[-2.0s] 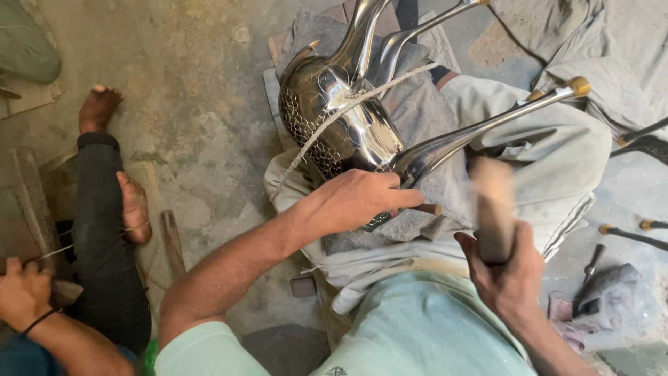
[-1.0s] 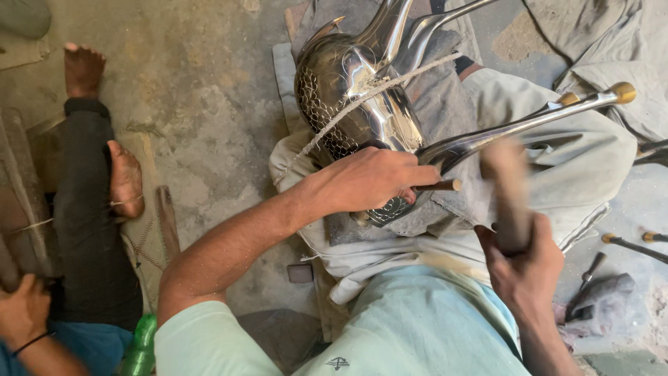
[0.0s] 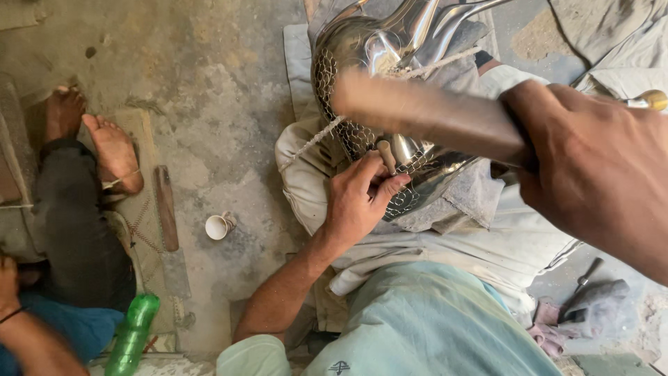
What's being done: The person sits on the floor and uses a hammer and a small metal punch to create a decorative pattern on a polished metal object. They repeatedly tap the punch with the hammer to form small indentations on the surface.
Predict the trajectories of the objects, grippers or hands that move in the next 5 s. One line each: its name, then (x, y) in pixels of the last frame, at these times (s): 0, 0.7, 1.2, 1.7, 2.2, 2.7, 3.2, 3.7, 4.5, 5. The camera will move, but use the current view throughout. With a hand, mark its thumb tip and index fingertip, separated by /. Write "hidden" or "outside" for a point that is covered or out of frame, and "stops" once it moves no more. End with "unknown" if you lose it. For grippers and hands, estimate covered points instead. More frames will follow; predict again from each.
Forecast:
wooden bar mallet: (470, 127) (501, 200) (504, 193) (552, 199) (447, 111) (416, 114) (484, 134) (545, 236) (559, 181) (403, 122)
small metal punch: (388, 159) (435, 186) (428, 166) (426, 170) (363, 152) (354, 154) (375, 155) (425, 197) (399, 156) (352, 159)
left hand: (409, 178)/(392, 165) (408, 184)/(440, 173) (411, 183)/(431, 160) (400, 180)/(423, 161) (380, 169)/(366, 146) (373, 168)/(357, 162) (388, 175)/(381, 149) (390, 187)/(420, 181) (386, 179)/(392, 148) (364, 171)/(352, 159)
right hand: (524, 158)/(531, 124) (507, 224)/(537, 202) (484, 228)/(518, 202) (517, 221)/(549, 185) (491, 136)/(480, 91) (471, 128)/(439, 87) (538, 148)/(521, 98) (500, 213)/(538, 195) (527, 189)/(533, 170) (450, 130)/(424, 90)

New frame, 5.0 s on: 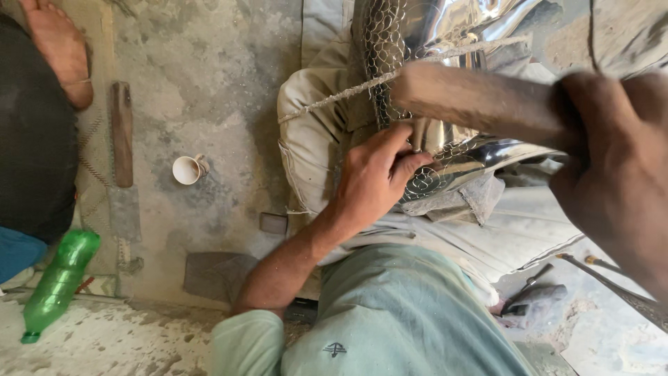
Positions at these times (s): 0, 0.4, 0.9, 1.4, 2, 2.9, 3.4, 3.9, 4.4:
wooden bar mallet: (517, 111) (462, 107) (573, 93) (577, 200) (568, 196) (492, 78) (509, 100) outside (643, 286)
small metal punch: (417, 138) (397, 145) (435, 139) (495, 172) (453, 125) (414, 130) (423, 146) (502, 154) (523, 218)
left hand: (429, 156)/(417, 138) (423, 153)/(403, 157) (447, 162)/(438, 137) (458, 159)/(497, 156) (456, 154)/(462, 116) (439, 144)/(421, 143) (449, 155)/(430, 154) (477, 170)/(500, 144) (483, 195)/(519, 199)
right hand: (575, 134)/(573, 78) (501, 105)/(497, 61) (647, 138)/(623, 84) (593, 206)/(619, 197) (585, 225)/(603, 192) (564, 93)/(557, 53) (590, 112)/(560, 71) (639, 183)/outside (570, 233)/(607, 235)

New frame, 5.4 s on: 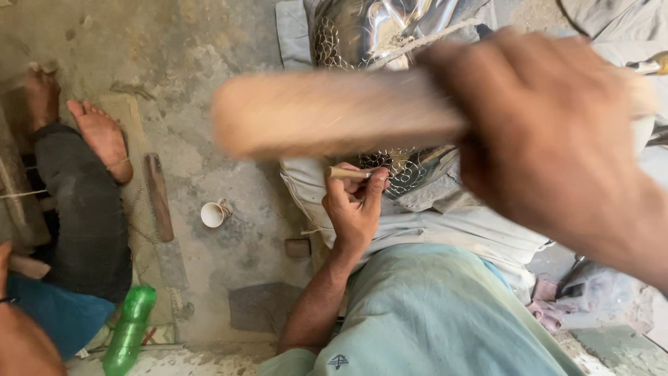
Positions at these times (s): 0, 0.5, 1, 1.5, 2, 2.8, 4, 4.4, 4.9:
wooden bar mallet: (407, 111) (537, 92) (505, 134) (581, 226) (540, 220) (542, 224) (537, 194) (579, 241) (575, 232)
small metal punch: (351, 173) (375, 170) (402, 167) (464, 193) (466, 187) (464, 198) hidden (464, 206) (476, 204)
left hand: (381, 174)/(362, 173) (386, 176)/(374, 173) (414, 176)/(408, 164) (427, 184)/(461, 178) (446, 196)/(473, 182) (439, 193)/(462, 184) (422, 197)/(431, 179) (431, 196)/(465, 194) (443, 198)/(475, 195)
right hand: (467, 112)/(433, 58) (430, 119)/(430, 99) (555, 135)/(531, 102) (540, 216)/(576, 201) (540, 238)/(558, 221) (559, 247)/(566, 215) (569, 212)/(563, 165) (549, 233)/(555, 213) (536, 229)/(560, 206)

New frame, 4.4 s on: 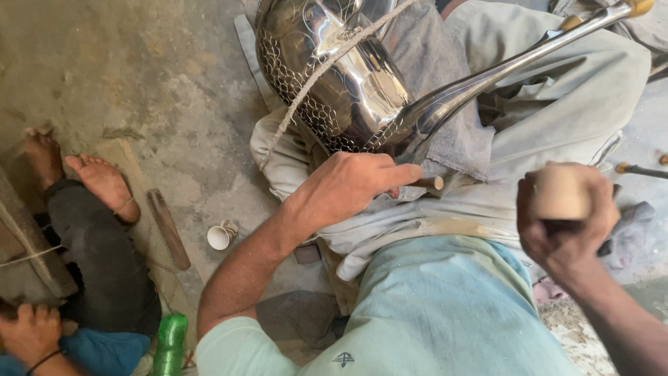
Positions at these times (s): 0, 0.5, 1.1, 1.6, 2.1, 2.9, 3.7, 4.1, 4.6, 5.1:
wooden bar mallet: (563, 196) (557, 188) (502, 147) (422, 172) (504, 159) (568, 148) (491, 113) (413, 175) (523, 150) (533, 123)
small metal punch: (424, 183) (435, 179) (346, 170) hidden hidden (439, 165) (349, 178) (374, 169) (408, 157) (440, 147)
left hand: (388, 179)/(422, 170) (400, 178)/(432, 169) (374, 175)/(360, 166) (370, 188)/(357, 185) (388, 184)/(387, 166) (401, 168)/(433, 154) (377, 174)/(361, 172) (386, 189)/(379, 179) (397, 171)/(413, 149) (409, 157)/(430, 137)
right hand: (529, 193)/(531, 171) (517, 191)/(534, 162) (553, 165)/(538, 132) (474, 160)/(441, 125) (547, 169)/(534, 123) (543, 163)/(549, 155) (542, 116)/(517, 93) (478, 161)/(427, 121) (559, 146)/(564, 114) (590, 147)/(577, 119)

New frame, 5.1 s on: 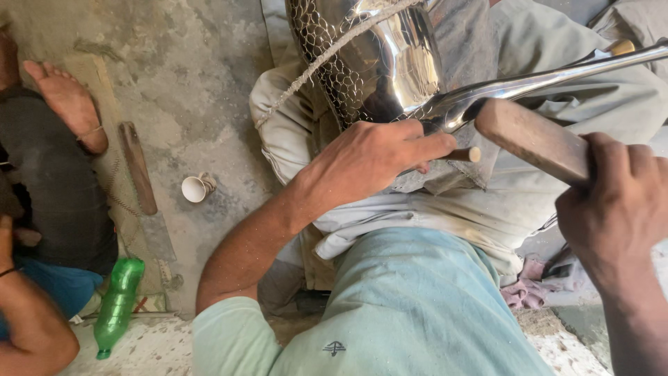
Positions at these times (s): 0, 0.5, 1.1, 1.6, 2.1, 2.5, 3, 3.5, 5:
wooden bar mallet: (548, 148) (599, 140) (500, 108) (425, 196) (528, 136) (559, 152) (577, 103) (464, 143) (523, 100)
small metal punch: (459, 155) (420, 140) (350, 159) (370, 157) (406, 138) (446, 117) (443, 117) hidden (332, 109)
left hand: (423, 157)/(452, 142) (407, 156)/(415, 132) (379, 158)/(364, 155) (380, 167)/(373, 160) (405, 154)/(421, 130) (425, 143)/(441, 104) (410, 129)/(432, 110) (386, 141)/(374, 127) (359, 121)/(343, 111)
right hand: (596, 185)/(593, 155) (585, 155)/(576, 110) (560, 125)/(533, 82) (513, 174)/(470, 108) (581, 154)/(587, 105) (598, 186)/(593, 151) (586, 136)/(589, 101) (566, 130)/(534, 89) (607, 106)/(581, 41)

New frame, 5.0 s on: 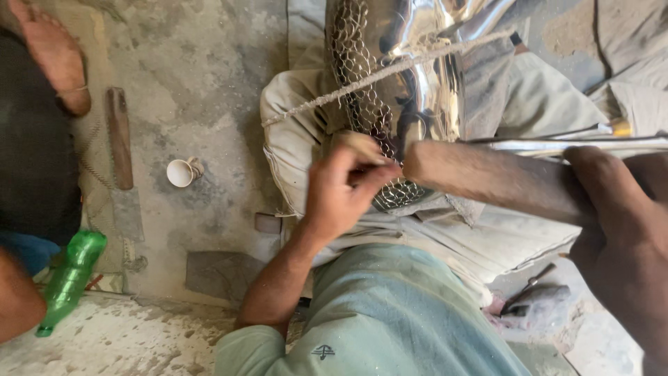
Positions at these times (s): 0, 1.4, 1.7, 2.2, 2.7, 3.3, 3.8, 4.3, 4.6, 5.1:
wooden bar mallet: (527, 184) (602, 260) (600, 263) (603, 255) (633, 258) (586, 334) (575, 315) (622, 301) (615, 287) (581, 267)
small metal punch: (367, 153) (302, 214) (304, 216) (329, 210) (421, 222) (431, 233) (452, 231) (473, 230) (457, 217) (531, 247)
left hand: (390, 168)/(376, 156) (328, 216)/(305, 198) (328, 219)/(309, 199) (350, 217)/(337, 200) (451, 226)/(430, 219) (447, 235)/(434, 227) (463, 229)/(447, 228) (465, 231)/(477, 223) (479, 227)/(476, 218) (499, 233)/(538, 234)
right hand: (588, 205)/(580, 155) (575, 240)/(591, 232) (574, 243)/(587, 235) (576, 237)/(585, 230) (581, 260)/(620, 247) (620, 313)/(644, 315) (608, 310)/(637, 296) (644, 293)/(655, 286) (614, 303)/(656, 294) (519, 277)/(543, 270)

